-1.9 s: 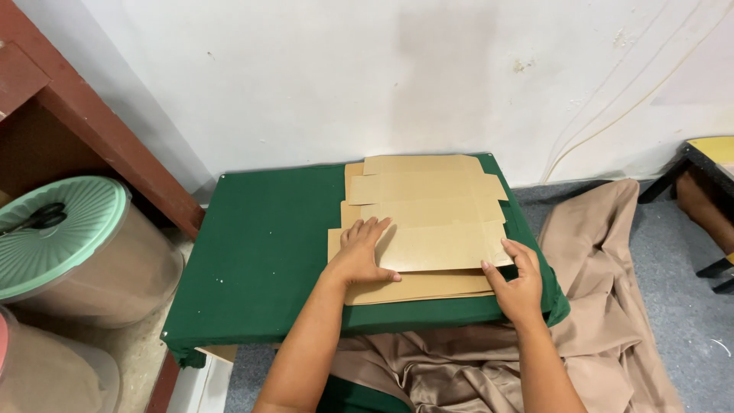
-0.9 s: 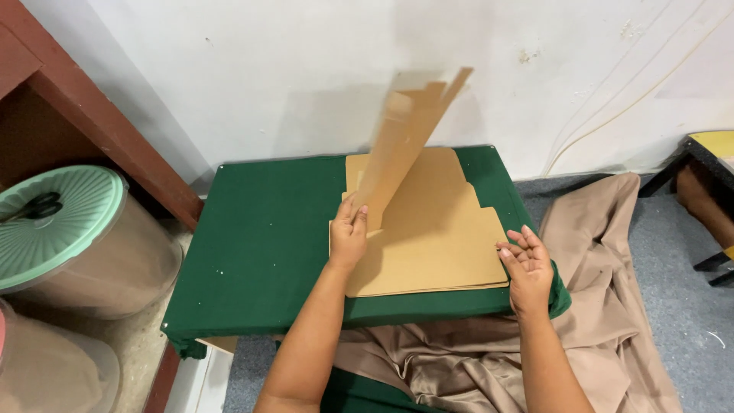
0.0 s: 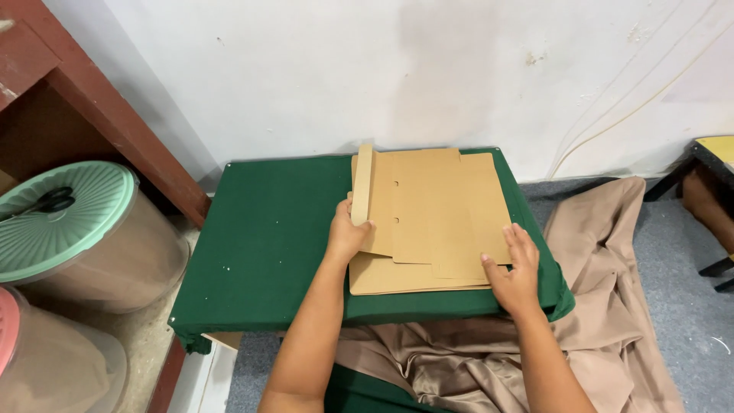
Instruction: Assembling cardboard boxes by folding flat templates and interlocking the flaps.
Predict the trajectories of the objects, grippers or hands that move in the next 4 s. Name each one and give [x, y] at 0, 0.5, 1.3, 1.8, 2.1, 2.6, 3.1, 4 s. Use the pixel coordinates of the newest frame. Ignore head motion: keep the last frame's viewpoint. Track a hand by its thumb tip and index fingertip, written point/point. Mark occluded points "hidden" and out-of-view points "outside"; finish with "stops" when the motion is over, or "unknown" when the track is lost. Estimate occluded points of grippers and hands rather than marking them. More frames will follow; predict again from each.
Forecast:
brown cardboard box template: [427, 211] [427, 213] [433, 208] [431, 209] [422, 207] [425, 208] [418, 206] [397, 197]
left hand: [374, 222]/[352, 199] [360, 216]/[354, 207] [342, 209]/[350, 205] [340, 206]/[342, 204] [332, 206]/[331, 205] [374, 222]/[373, 216] [427, 289]/[425, 248] [423, 258]/[418, 251]
right hand: [483, 260]/[504, 230] [457, 272]/[463, 248] [453, 271]/[470, 245] [450, 280]/[474, 236] [486, 256]/[508, 234] [511, 258]/[520, 236] [507, 253]/[513, 235] [460, 227]/[457, 211]

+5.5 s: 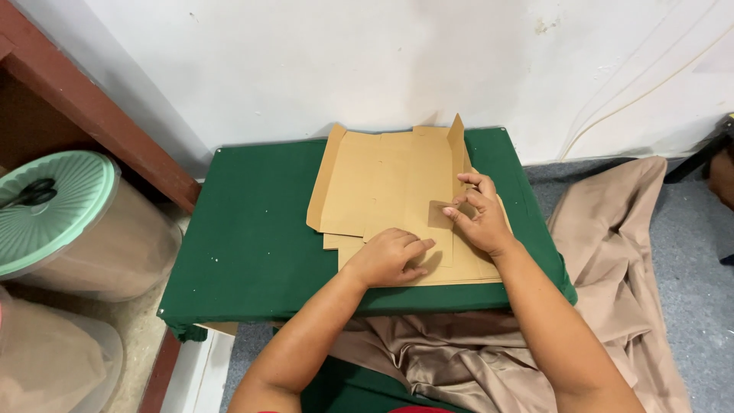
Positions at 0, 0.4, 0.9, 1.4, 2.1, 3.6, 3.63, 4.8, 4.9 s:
left hand: [423, 271]/[434, 240] [423, 265]/[433, 243] [411, 268]/[424, 223] [416, 250]/[435, 229] [423, 210]/[425, 207] [444, 217]/[430, 215] [444, 218]/[430, 215] [428, 208]/[430, 203] [429, 208]/[429, 202]
right hand: [444, 210]/[454, 208] [444, 212]/[452, 206] [446, 211]/[454, 203] [457, 200]/[463, 194] [447, 211]/[454, 207] [457, 204]/[457, 211] [457, 204]/[457, 211] [438, 220]/[445, 212] [437, 221]/[443, 213]

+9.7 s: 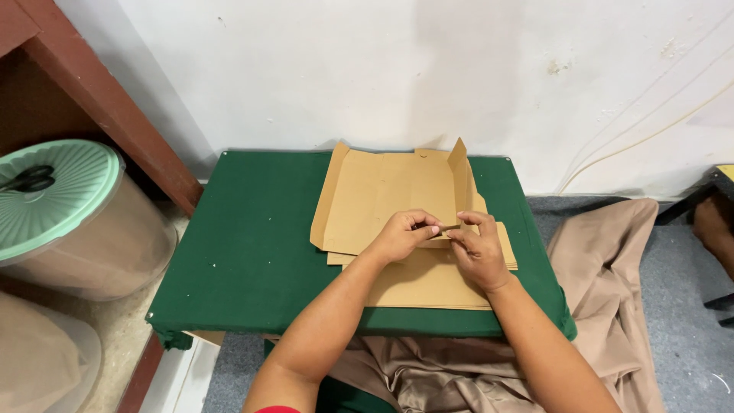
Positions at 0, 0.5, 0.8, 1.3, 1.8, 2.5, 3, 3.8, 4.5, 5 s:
brown cardboard box template: [392, 198] [392, 198] [393, 199] [391, 198] [390, 198] [409, 211] [411, 207] [418, 219] [412, 198] [403, 196]
left hand: [437, 233]/[441, 229] [433, 232]/[437, 226] [431, 234]/[436, 228] [436, 239]/[439, 230] [437, 243]/[439, 233] [431, 281]/[437, 270] [412, 257]/[414, 247] [416, 284]/[425, 277] [361, 195]/[363, 185] [457, 252]/[448, 227]
right hand: [454, 234]/[449, 235] [454, 236]/[451, 238] [453, 236]/[452, 239] [453, 235]/[453, 236] [450, 232]/[452, 233] [495, 212]/[501, 200] [500, 210]/[508, 193] [522, 205]/[511, 188] [485, 218]/[482, 223] [449, 242]/[458, 233]

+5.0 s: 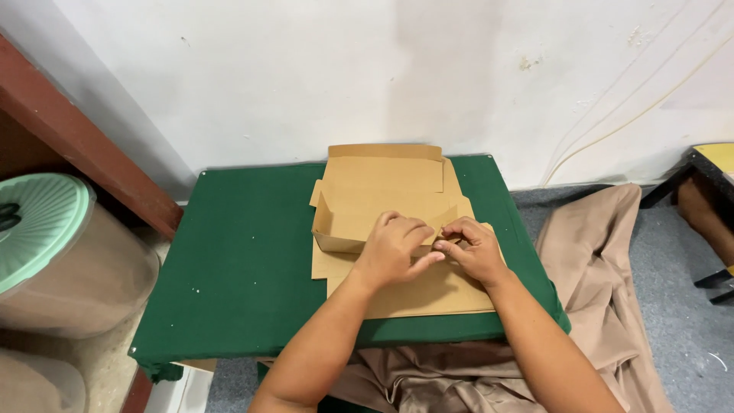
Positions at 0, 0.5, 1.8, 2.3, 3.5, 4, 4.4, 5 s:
left hand: [443, 255]/[432, 230] [428, 241]/[426, 235] [429, 243]/[424, 242] [431, 245]/[428, 242] [435, 245]/[423, 249] [436, 245]/[427, 247] stops
right hand: [435, 244]/[443, 234] [449, 233]/[456, 211] [451, 237]/[457, 217] [450, 235]/[459, 216] [452, 234]/[457, 218] [452, 238]/[454, 221] [440, 241]/[445, 231] [456, 219]/[457, 218]

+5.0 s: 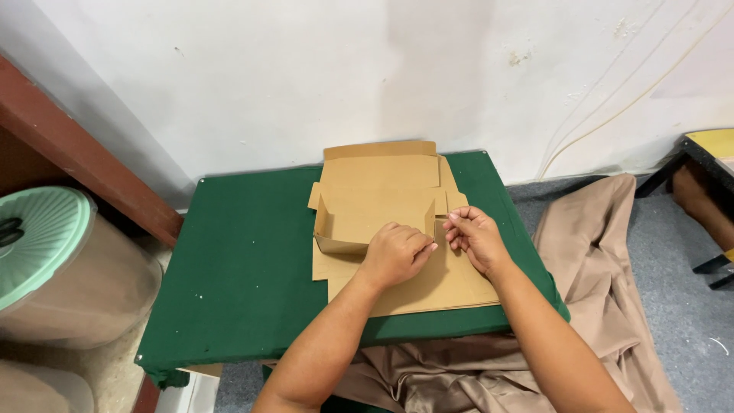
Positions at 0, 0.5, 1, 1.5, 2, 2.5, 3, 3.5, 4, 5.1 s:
brown cardboard box template: [380, 201] [388, 206] [387, 207] [390, 202] [392, 200] [392, 198] [393, 202] [396, 201] [399, 202] [397, 207]
left hand: [432, 245]/[426, 244] [434, 257]/[425, 261] [436, 262]/[427, 257] [439, 265]/[428, 258] [442, 265]/[443, 252] [444, 269]/[446, 256] [451, 270]/[452, 257] [442, 273]/[449, 263] [443, 273]/[439, 267] [448, 273]/[450, 245]
right hand: [451, 215]/[452, 214] [460, 217]/[470, 207] [453, 218]/[461, 207] [449, 220]/[454, 217] [448, 219]/[452, 216] [454, 219]/[459, 218] [454, 219]/[460, 218] [457, 218]/[465, 219] [458, 219]/[465, 218] [454, 207]/[458, 195]

